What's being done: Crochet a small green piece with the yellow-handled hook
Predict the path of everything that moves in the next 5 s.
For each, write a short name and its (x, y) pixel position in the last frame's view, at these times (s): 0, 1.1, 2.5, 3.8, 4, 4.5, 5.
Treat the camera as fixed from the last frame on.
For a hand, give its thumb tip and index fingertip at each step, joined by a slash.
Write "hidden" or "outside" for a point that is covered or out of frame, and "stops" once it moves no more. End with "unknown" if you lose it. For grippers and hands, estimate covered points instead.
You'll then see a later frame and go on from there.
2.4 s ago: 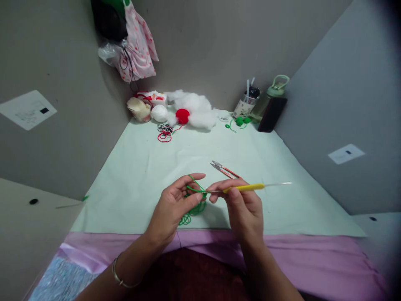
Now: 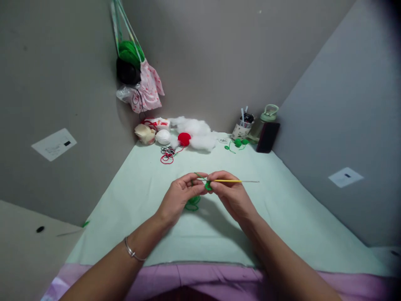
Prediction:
yellow-handled crochet hook: (228, 181) (218, 184) (285, 183) (297, 185) (256, 177) (226, 186) (285, 180)
loose green yarn: (193, 202) (189, 197) (177, 169) (181, 179) (186, 183) (184, 185) (153, 173)
small green crochet piece: (208, 186) (198, 187) (275, 177) (285, 159) (231, 171) (203, 189) (261, 164)
left hand: (209, 185)/(208, 177) (199, 187)/(194, 192) (160, 170)/(164, 170) (175, 160)/(176, 169) (189, 178)/(191, 184) (187, 176)/(191, 183) (148, 153)/(142, 157)
right hand: (209, 184)/(210, 180) (198, 187)/(201, 185) (287, 184)/(286, 183) (292, 154)/(287, 162) (235, 167)/(239, 172) (201, 188)/(202, 190) (255, 156)/(256, 161)

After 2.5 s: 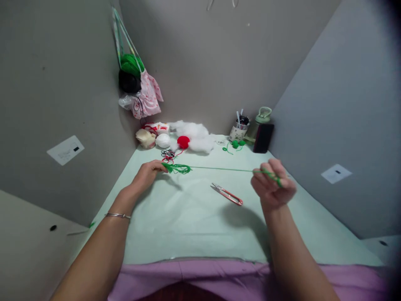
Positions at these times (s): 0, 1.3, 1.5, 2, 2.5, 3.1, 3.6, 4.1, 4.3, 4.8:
yellow-handled crochet hook: (276, 178) (287, 180) (250, 174) (223, 184) (277, 177) (218, 187) (244, 177) (252, 175) (244, 176) (236, 194)
loose green yarn: (177, 169) (181, 178) (186, 182) (185, 183) (156, 174) (184, 186) (172, 172) (163, 172) (169, 174) (169, 185)
small green crochet piece: (266, 173) (276, 157) (228, 169) (202, 188) (255, 162) (199, 187) (224, 173) (231, 171) (226, 175) (213, 196)
left hand: (161, 171)/(165, 171) (176, 161)/(177, 169) (189, 177)/(190, 183) (187, 175)/(191, 182) (150, 155)/(144, 159) (190, 176)/(192, 181) (157, 160)/(152, 161) (144, 158)/(139, 153) (166, 164)/(167, 160) (188, 183)/(192, 181)
right hand: (276, 179)/(277, 179) (281, 151)/(278, 159) (230, 165)/(235, 170) (200, 186)/(201, 188) (249, 155)/(251, 160) (195, 189)/(200, 191) (222, 169)/(223, 171) (226, 165)/(226, 162) (222, 169)/(225, 170) (213, 193)/(217, 192)

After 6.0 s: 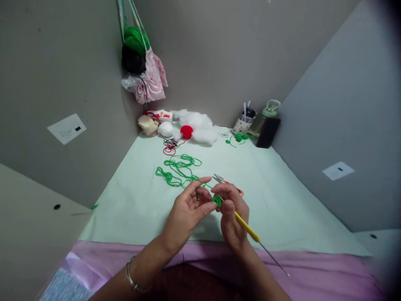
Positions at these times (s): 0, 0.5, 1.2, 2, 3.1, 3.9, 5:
yellow-handled crochet hook: (246, 227) (246, 227) (240, 203) (239, 199) (252, 207) (254, 211) (252, 228)
small green crochet piece: (217, 201) (212, 201) (208, 197) (209, 201) stops
left hand: (218, 203)/(210, 180) (212, 199)/(207, 179) (211, 195)/(206, 177) (211, 200)/(204, 177) (209, 201)/(204, 181) (210, 201)/(205, 182) (207, 203)/(205, 189)
right hand: (225, 199)/(211, 194) (220, 198)/(217, 205) (218, 195)/(217, 195) (221, 196)/(218, 194) (230, 203)/(221, 205) (232, 202)/(223, 205) (225, 211)/(215, 212)

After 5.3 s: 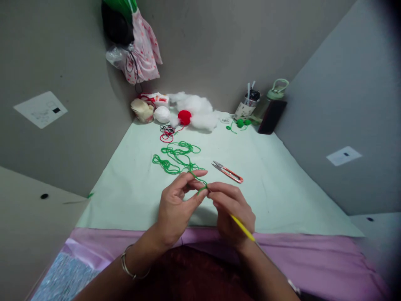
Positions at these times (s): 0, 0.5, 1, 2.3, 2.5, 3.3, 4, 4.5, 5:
yellow-handled crochet hook: (242, 227) (249, 218) (251, 190) (241, 217) (241, 218) (244, 185) (254, 209) (252, 199) (249, 195)
small green crochet piece: (206, 189) (207, 190) (212, 195) (209, 190) (208, 190) (208, 191) (205, 189) (204, 188) (200, 188)
left hand: (208, 189)/(205, 174) (209, 187)/(204, 168) (214, 195)/(209, 168) (213, 191)/(208, 171) (212, 189)/(214, 174) (210, 192)/(209, 170) (204, 192)/(204, 170) (206, 188)/(202, 168) (204, 186)/(203, 170)
right hand: (216, 197)/(206, 195) (220, 198)/(214, 192) (233, 189)/(224, 191) (213, 196)/(206, 190) (214, 196)/(209, 189) (229, 184)/(221, 184) (223, 199)/(214, 197) (225, 192)/(216, 192) (226, 189)/(218, 187)

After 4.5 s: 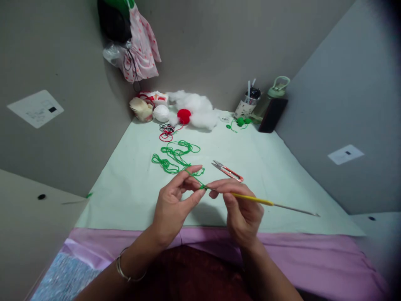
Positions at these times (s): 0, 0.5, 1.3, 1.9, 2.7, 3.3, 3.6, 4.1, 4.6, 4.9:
yellow-handled crochet hook: (252, 199) (249, 195) (239, 193) (253, 198) (253, 199) (252, 195) (244, 192) (245, 188) (253, 219) (224, 235)
small green crochet piece: (204, 188) (200, 188) (209, 191) (204, 190) (201, 186) (198, 182) (208, 192) (207, 192) (204, 191) (208, 192)
left hand: (206, 188)/(201, 168) (203, 186)/(202, 169) (210, 190)/(209, 175) (206, 190)/(205, 174) (204, 185)/(204, 170) (203, 183)/(206, 172) (212, 193)/(209, 174) (211, 192)/(204, 168) (205, 190)/(201, 168) (211, 193)/(207, 172)
right hand: (225, 192)/(216, 192) (226, 189)/(218, 187) (219, 187)/(212, 187) (229, 193)/(219, 192) (227, 191)/(218, 187) (227, 187)/(218, 184) (221, 187)/(214, 186) (229, 186)/(219, 187) (222, 203)/(213, 200) (210, 202)/(201, 195)

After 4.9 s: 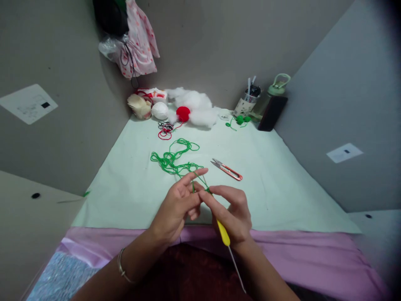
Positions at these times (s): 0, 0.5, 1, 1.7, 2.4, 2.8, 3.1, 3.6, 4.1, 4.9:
yellow-handled crochet hook: (224, 234) (245, 207) (243, 194) (252, 219) (245, 207) (248, 190) (245, 185) (255, 217) (251, 213) (240, 235)
right hand: (209, 200)/(200, 193) (213, 193)/(206, 188) (220, 186)/(214, 186) (220, 201)/(210, 199) (216, 192)/(207, 187) (227, 186)/(218, 186) (227, 185)/(219, 183) (224, 202)/(213, 198) (219, 200)/(208, 200) (216, 201)/(207, 196)

